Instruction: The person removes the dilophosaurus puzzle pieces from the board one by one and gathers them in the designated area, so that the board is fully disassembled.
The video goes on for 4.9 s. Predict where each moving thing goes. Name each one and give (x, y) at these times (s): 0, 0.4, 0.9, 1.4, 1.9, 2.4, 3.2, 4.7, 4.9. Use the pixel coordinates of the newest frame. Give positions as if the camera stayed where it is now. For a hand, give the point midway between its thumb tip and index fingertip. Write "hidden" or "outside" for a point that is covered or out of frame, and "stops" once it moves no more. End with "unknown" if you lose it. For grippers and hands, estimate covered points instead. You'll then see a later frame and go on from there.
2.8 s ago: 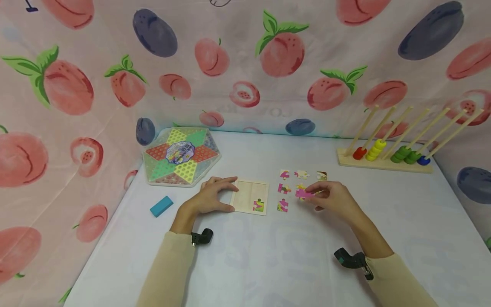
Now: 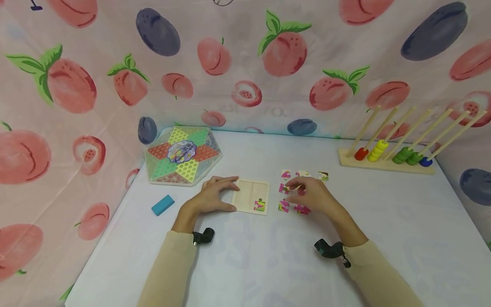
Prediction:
green, yellow and pink corner jigsaw piece: (259, 205) (259, 205) (259, 205) (260, 204) (260, 205) (260, 205) (260, 206) (292, 193) (302, 194)
right hand: (288, 193) (269, 196) (257, 204) (258, 206) (258, 208) (258, 207) (258, 208) (290, 194) (303, 196)

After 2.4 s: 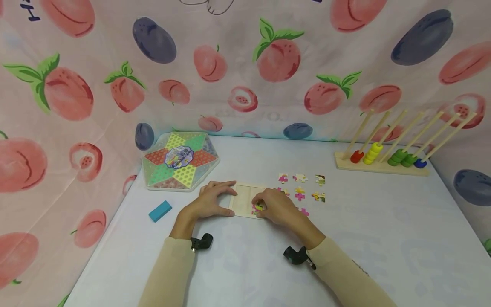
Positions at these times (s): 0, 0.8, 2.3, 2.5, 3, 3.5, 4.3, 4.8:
green, yellow and pink corner jigsaw piece: (258, 209) (258, 209) (289, 196) (299, 197) (319, 202) (322, 212) stops
right hand: (255, 210) (255, 212) (286, 197) (299, 199) (320, 206) (321, 213) stops

